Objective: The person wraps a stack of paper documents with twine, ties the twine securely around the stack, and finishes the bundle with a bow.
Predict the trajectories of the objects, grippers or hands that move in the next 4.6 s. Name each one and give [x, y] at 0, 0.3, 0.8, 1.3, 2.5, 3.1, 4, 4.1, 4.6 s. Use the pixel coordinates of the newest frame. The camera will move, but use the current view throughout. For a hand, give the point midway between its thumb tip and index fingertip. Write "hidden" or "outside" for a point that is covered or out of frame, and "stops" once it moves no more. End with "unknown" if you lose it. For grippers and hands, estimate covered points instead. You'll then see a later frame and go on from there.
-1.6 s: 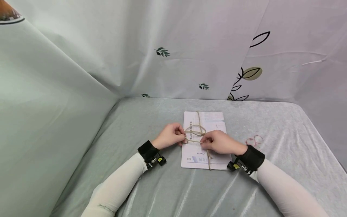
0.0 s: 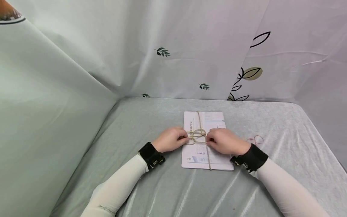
right hand: [206, 145] [213, 137] [206, 138] [200, 132] [203, 133] stops

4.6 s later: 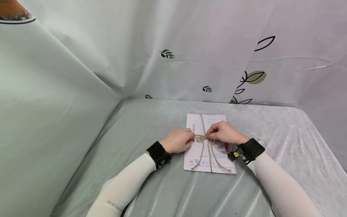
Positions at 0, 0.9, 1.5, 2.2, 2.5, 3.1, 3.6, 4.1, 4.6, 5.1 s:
right hand: [206, 137] [207, 132] [209, 132] [214, 127] [217, 129] [217, 125] [215, 129] [221, 135] [225, 136] [222, 131]

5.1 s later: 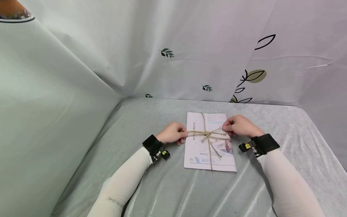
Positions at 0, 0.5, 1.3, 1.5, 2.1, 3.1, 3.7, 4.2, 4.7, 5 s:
left hand: [184, 137] [188, 136] [190, 134] [189, 135] [189, 135] [204, 144] [191, 145] [186, 147] stops
right hand: [222, 130] [220, 126] [218, 127] [217, 125] [218, 125] [217, 128] [219, 129] [217, 132] stops

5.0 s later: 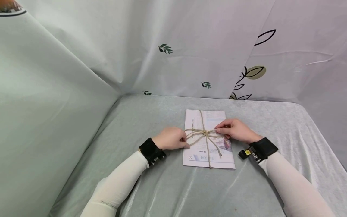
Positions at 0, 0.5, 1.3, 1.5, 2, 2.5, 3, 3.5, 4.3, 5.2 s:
left hand: [183, 146] [185, 139] [182, 138] [182, 138] [188, 134] [183, 135] [181, 134] [181, 134] [183, 135] [184, 130]

